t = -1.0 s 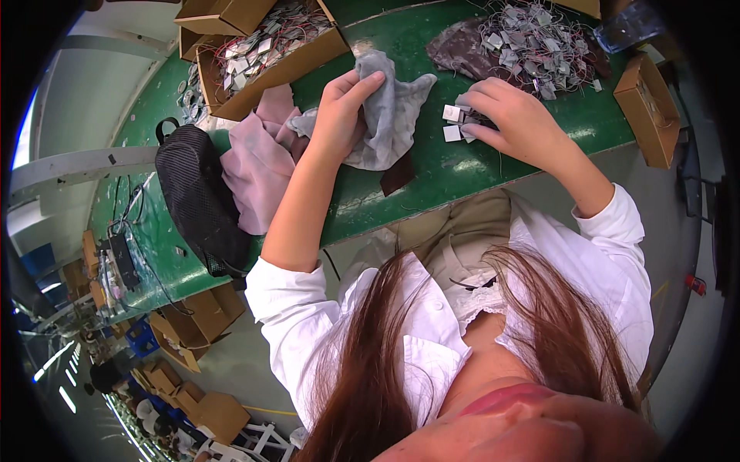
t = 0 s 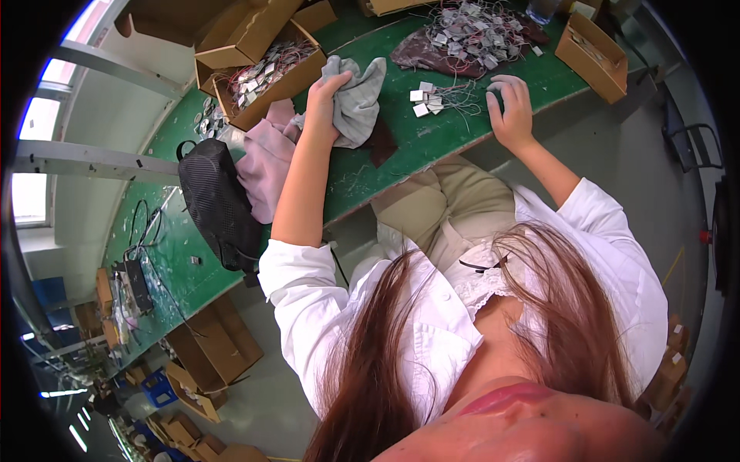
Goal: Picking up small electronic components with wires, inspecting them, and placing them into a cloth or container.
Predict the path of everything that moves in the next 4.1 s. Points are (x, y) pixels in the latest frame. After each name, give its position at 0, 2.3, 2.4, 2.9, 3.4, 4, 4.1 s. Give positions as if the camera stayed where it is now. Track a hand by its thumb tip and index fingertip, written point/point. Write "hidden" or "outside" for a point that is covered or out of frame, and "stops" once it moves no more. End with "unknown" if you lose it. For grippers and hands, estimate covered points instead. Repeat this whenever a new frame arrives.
grey cloth: (356, 102) (359, 108) (360, 109) (364, 106) (359, 106) (369, 115) (365, 111)
small square wired component: hidden (496, 68) (497, 67) (550, 24) (465, 63) (379, 86) (370, 82)
left hand: (347, 73)/(351, 72) (349, 86)/(353, 81) (349, 85)/(353, 81) (353, 81)/(358, 80) (322, 74)/(354, 75) (364, 93)/(376, 91) (352, 88)/(366, 84)
right hand: (491, 95)/(494, 88) (500, 67)/(501, 65) (503, 65)/(503, 63) (551, 20)/(553, 22) (464, 55)/(465, 59) (375, 68)/(372, 67) (378, 75)/(373, 79)

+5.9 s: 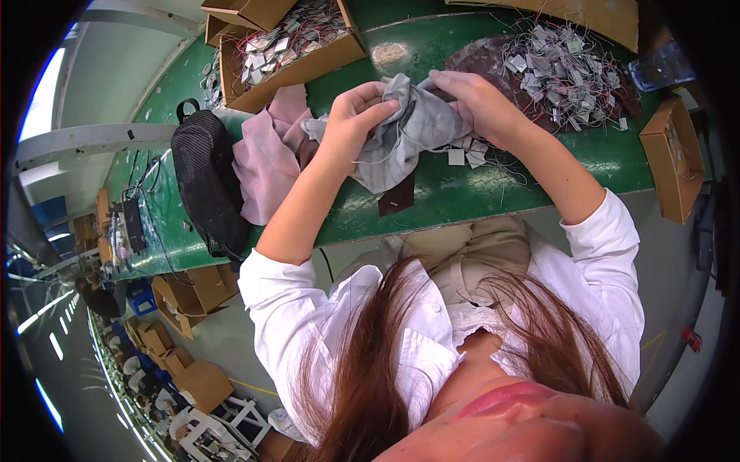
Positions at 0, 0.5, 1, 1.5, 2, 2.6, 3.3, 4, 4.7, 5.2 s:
right hand: (434, 80)/(420, 92) (432, 99)/(427, 104) (436, 91)/(435, 83) (432, 107)/(419, 94) (437, 114)/(415, 89) (434, 108)/(415, 90) (433, 97)/(415, 89) (425, 110)/(411, 95) (426, 93)/(410, 77) (418, 100)/(403, 90)

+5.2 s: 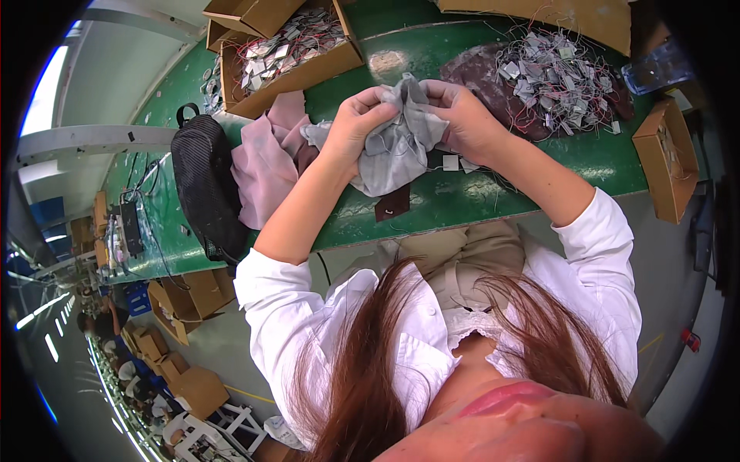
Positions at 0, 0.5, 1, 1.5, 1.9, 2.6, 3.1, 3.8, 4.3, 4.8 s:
grey cloth: (395, 136) (401, 129) (409, 131) (411, 132) (414, 129) (414, 128) (404, 125) (402, 134) (396, 131) (398, 138)
left hand: (395, 111)/(398, 97) (396, 99)/(401, 87) (416, 107)/(413, 90) (424, 112)/(421, 94) (422, 108)/(420, 93) (419, 107)/(419, 92) (401, 100)/(404, 91) (396, 103)/(399, 101) (386, 100)/(393, 93) (395, 110)/(395, 99)
right hand: (413, 106)/(399, 97) (424, 98)/(407, 85) (436, 94)/(422, 76) (434, 99)/(424, 83) (437, 92)/(425, 79) (434, 84)/(419, 82) (429, 94)/(416, 83) (424, 106)/(411, 98) (437, 91)/(414, 82) (420, 109)/(407, 102)

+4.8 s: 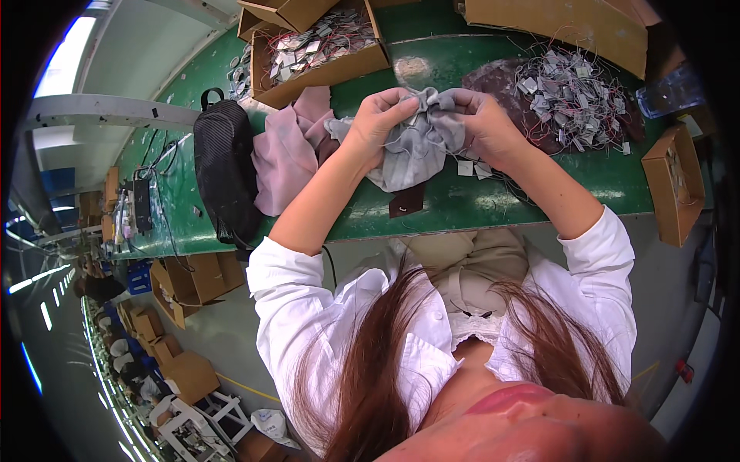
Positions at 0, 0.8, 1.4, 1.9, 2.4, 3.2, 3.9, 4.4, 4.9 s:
grey cloth: (416, 141) (425, 138) (435, 136) (437, 126) (436, 129) (435, 133) (430, 136) (423, 134) (422, 125)
left hand: (416, 113)/(417, 103) (429, 113)/(432, 99) (439, 109)/(441, 104) (436, 103)/(441, 93) (441, 107)/(444, 96) (439, 109)/(441, 99) (432, 111)/(435, 96) (422, 106)/(427, 93) (404, 98)/(423, 85)
right hand: (440, 115)/(428, 107) (449, 99)/(437, 93) (464, 100)/(454, 87) (468, 93)/(454, 84) (466, 94)/(453, 84) (465, 97)/(452, 86) (461, 97)/(448, 87) (455, 99)/(445, 91) (469, 90)/(447, 77)

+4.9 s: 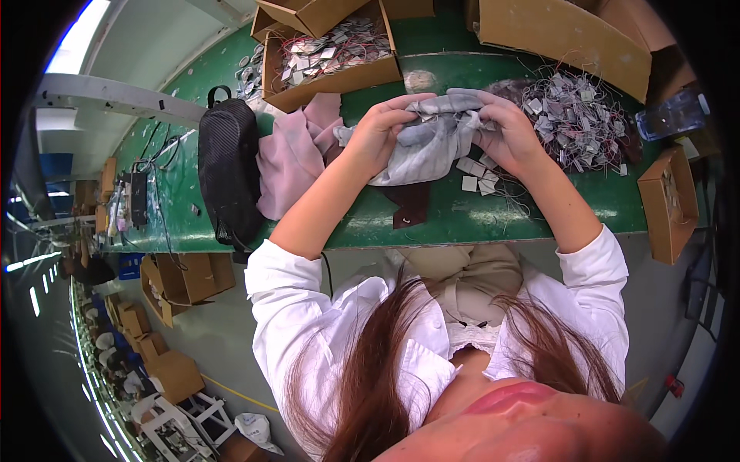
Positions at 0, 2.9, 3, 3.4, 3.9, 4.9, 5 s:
grey cloth: (430, 139) (429, 152) (429, 154) (426, 152) (429, 152) stops
left hand: (415, 111)/(434, 99) (418, 132)/(424, 121) (418, 136)/(424, 124) (415, 122)/(425, 115) (419, 120)/(425, 117) (422, 130)/(430, 114) (423, 127)/(428, 111)
right hand: (478, 108)/(457, 94) (464, 131)/(453, 118) (463, 135)/(451, 121) (460, 134)/(449, 126) (453, 123)/(443, 125) (462, 108)/(449, 118) (462, 110)/(448, 117)

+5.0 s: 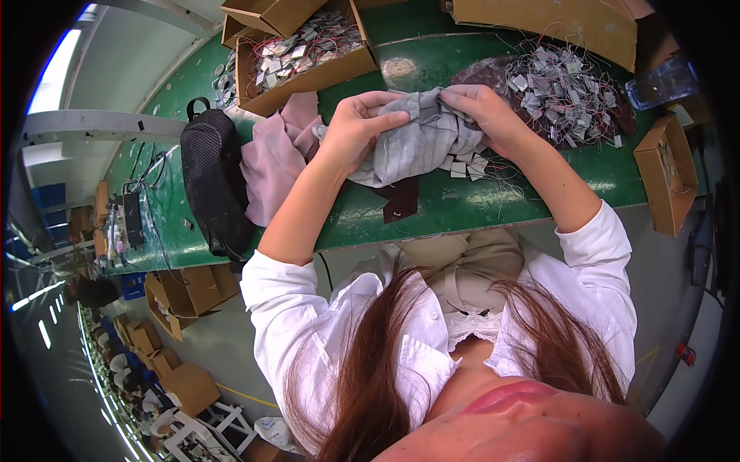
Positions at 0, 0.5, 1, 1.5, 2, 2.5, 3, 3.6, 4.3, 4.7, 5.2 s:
grey cloth: (416, 139) (414, 134) (414, 132) (411, 129) (411, 131) (411, 126) (414, 129) (412, 132) (416, 123) (414, 129) (410, 130)
left hand: (404, 117)/(408, 99) (397, 105)/(402, 92) (396, 102)/(406, 93) (392, 105)/(407, 88) (394, 106)/(405, 93) (387, 94)/(400, 81) (401, 109)/(405, 95) (398, 105)/(403, 92) (367, 78)/(399, 83) (388, 95)/(398, 90) (397, 110)/(402, 104)
right hand: (442, 94)/(429, 103) (441, 94)/(432, 102) (441, 95)/(429, 96) (443, 96)/(429, 92) (441, 99)/(423, 96) (449, 91)/(428, 88) (445, 92)/(430, 92) (443, 98)/(425, 91) (458, 72)/(435, 84) (457, 78)/(433, 85) (446, 96)/(435, 89)

